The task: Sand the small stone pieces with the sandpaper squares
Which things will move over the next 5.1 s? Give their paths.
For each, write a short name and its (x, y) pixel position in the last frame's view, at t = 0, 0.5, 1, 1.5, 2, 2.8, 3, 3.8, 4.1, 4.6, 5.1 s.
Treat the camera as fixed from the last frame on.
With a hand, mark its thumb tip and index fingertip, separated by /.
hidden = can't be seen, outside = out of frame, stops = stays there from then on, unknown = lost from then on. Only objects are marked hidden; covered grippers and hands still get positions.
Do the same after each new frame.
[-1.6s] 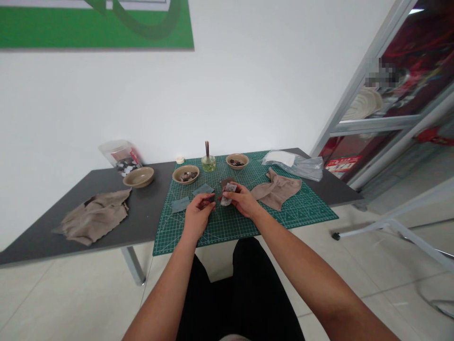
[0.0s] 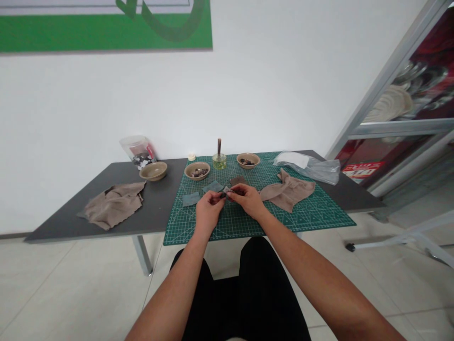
left hand: (226, 198)/(222, 198) (226, 201)/(226, 202) (229, 202)/(227, 205) (229, 203)/(227, 206) (227, 201)/(226, 195) (227, 203)/(228, 202) (227, 203)/(227, 203) (228, 203)/(228, 205) (227, 201)/(226, 200) stops
right hand: (228, 194)/(229, 193) (227, 194)/(228, 194) (228, 195)/(229, 195) (228, 196)/(230, 196) (230, 193)/(231, 192) (227, 195)/(229, 195) (227, 197)/(229, 196) (228, 198)/(228, 196) (232, 189)/(233, 188) (226, 198)/(229, 192) (226, 202)/(218, 195)

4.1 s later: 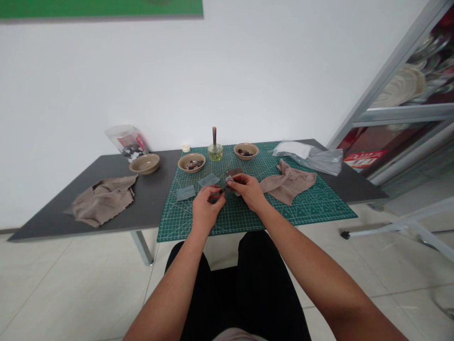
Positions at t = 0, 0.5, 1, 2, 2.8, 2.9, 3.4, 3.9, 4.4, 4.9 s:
light grey sandpaper piece: (231, 180) (226, 189) (219, 191) (222, 187) (226, 181) (217, 189) (219, 189) (219, 189) (231, 188) (232, 189)
left hand: (223, 195)/(222, 193) (220, 194)/(219, 191) (217, 193)/(218, 193) (220, 191)/(217, 190) (219, 191)/(218, 192) (219, 194)/(218, 194) (219, 193)/(217, 195) (220, 195)/(215, 198) (216, 192)/(211, 192) (218, 194)/(215, 190)
right hand: (228, 183)/(229, 182) (221, 192)/(225, 185) (222, 196)/(213, 189) (225, 192)/(217, 184) (229, 190)/(221, 183) (225, 196)/(215, 189) (224, 196)/(213, 188) (224, 197)/(214, 187) (229, 190)/(226, 185) (230, 191)/(232, 190)

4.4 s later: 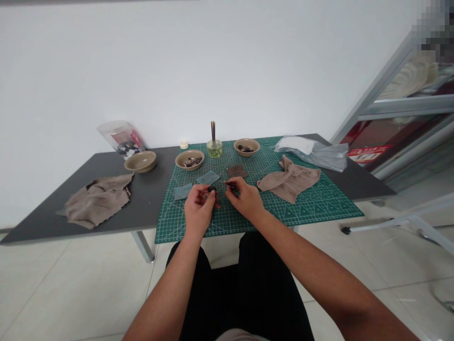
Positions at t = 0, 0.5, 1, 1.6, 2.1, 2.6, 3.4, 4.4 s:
small dark stone: (211, 189) (212, 190) (214, 190) (213, 188) (219, 194) (219, 203) (212, 198) (228, 207)
light grey sandpaper piece: (231, 187) (232, 187) (233, 186) (232, 185) (228, 188) (229, 201) (229, 207) (233, 210)
left hand: (215, 191)/(210, 191) (217, 193)/(214, 189) (217, 194)/(215, 188) (216, 191)/(218, 184) (224, 197)/(228, 193) (224, 206)/(228, 199) (216, 201)/(213, 194) (226, 210)/(234, 203)
right hand: (229, 189)/(226, 183) (230, 190)/(232, 189) (231, 189)/(231, 189) (229, 188)/(233, 187) (229, 188)/(237, 179) (228, 200)/(231, 193) (233, 215)/(230, 213) (233, 213)/(228, 210)

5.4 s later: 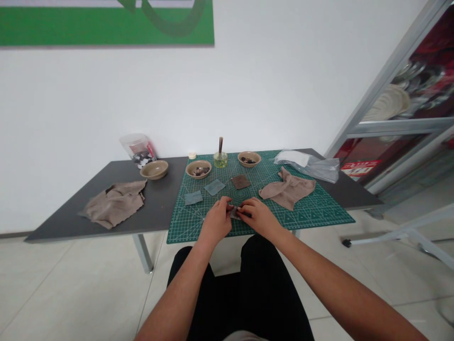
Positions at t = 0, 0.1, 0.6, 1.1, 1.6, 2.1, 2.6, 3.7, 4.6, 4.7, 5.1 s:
small dark stone: (230, 207) (231, 208) (230, 208) (232, 211) (231, 207) (228, 206) (227, 205) (211, 198) (216, 185) (220, 188) (216, 182)
light grey sandpaper piece: (236, 212) (238, 213) (233, 213) (237, 212) (240, 209) hidden hidden hidden hidden hidden (231, 171)
dark brown sandpaper square: (240, 181) (240, 181) (240, 181) (240, 181) (240, 181) (240, 181) (232, 182) (230, 181) (228, 180) (228, 180) (238, 169)
left hand: (227, 214)/(233, 203) (226, 214)/(233, 203) (226, 213)/(233, 207) (233, 214)/(239, 205) (232, 211)/(235, 207) (229, 209)/(229, 205) (228, 209)/(228, 204) (213, 202)/(213, 200) (216, 191)/(220, 187) (219, 193)/(222, 189) (216, 186)/(220, 181)
right hand: (240, 214)/(240, 215) (242, 216)/(241, 217) (237, 217)/(237, 218) (238, 214)/(233, 210) (241, 216)/(239, 205) (257, 180)/(252, 174) (239, 185)/(237, 182) (232, 189)/(230, 184) (230, 188)/(233, 186) (231, 189)/(232, 186) (235, 171)/(235, 171)

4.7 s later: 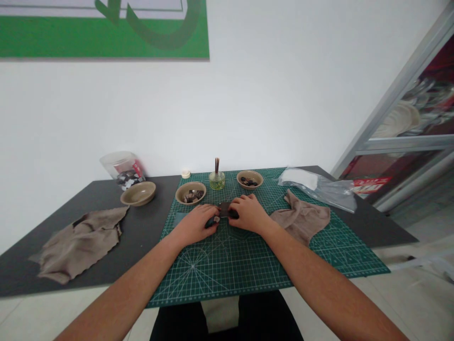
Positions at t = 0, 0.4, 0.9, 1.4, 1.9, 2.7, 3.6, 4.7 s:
small dark stone: (215, 219) (211, 212) (219, 199) (215, 198) (217, 199) (220, 200) (221, 197) (220, 202)
dark brown sandpaper square: (225, 208) (238, 198) (234, 196) (233, 191) stops
left hand: (214, 225)/(218, 219) (210, 217)/(216, 211) (227, 203)/(227, 199) (222, 202)/(220, 193) (221, 202)/(220, 198) (221, 204)/(221, 203) (225, 202)/(224, 195) (222, 206)/(218, 209)
right hand: (229, 219)/(231, 214) (234, 199)/(234, 198) (225, 200)/(228, 199) (223, 199)/(232, 194) (224, 198)/(227, 196) (225, 199)/(224, 196) (227, 194)/(227, 192) (224, 198)/(224, 195)

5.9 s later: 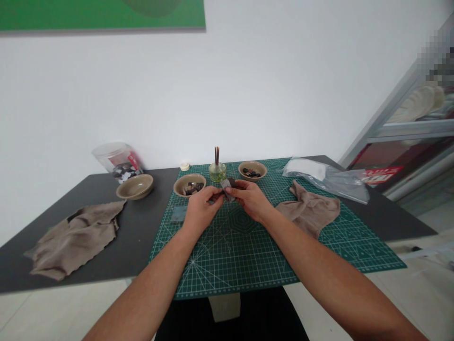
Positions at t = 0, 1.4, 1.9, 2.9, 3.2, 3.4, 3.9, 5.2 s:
small dark stone: (220, 192) (223, 191) (216, 194) (221, 189) (221, 189) (219, 189) (219, 192) (208, 252)
light grey sandpaper piece: (227, 189) (233, 183) (225, 190) (231, 186) (231, 186) (235, 188) (228, 191) (226, 248)
dark brown sandpaper square: (234, 184) (241, 179) (232, 186) (239, 182) (240, 181) (243, 182) (236, 185) (260, 213)
left hand: (222, 196)/(222, 197) (225, 195)/(220, 187) (220, 197)/(222, 196) (220, 191)/(222, 185) (221, 191)/(222, 187) (222, 194)/(217, 182) (225, 196)/(221, 189) (209, 264)/(202, 256)
right hand: (226, 190)/(226, 186) (232, 182)/(232, 180) (222, 195)/(223, 189) (229, 185)/(226, 183) (229, 185)/(227, 184) (230, 184)/(230, 184) (224, 192)/(226, 188) (215, 267)/(217, 248)

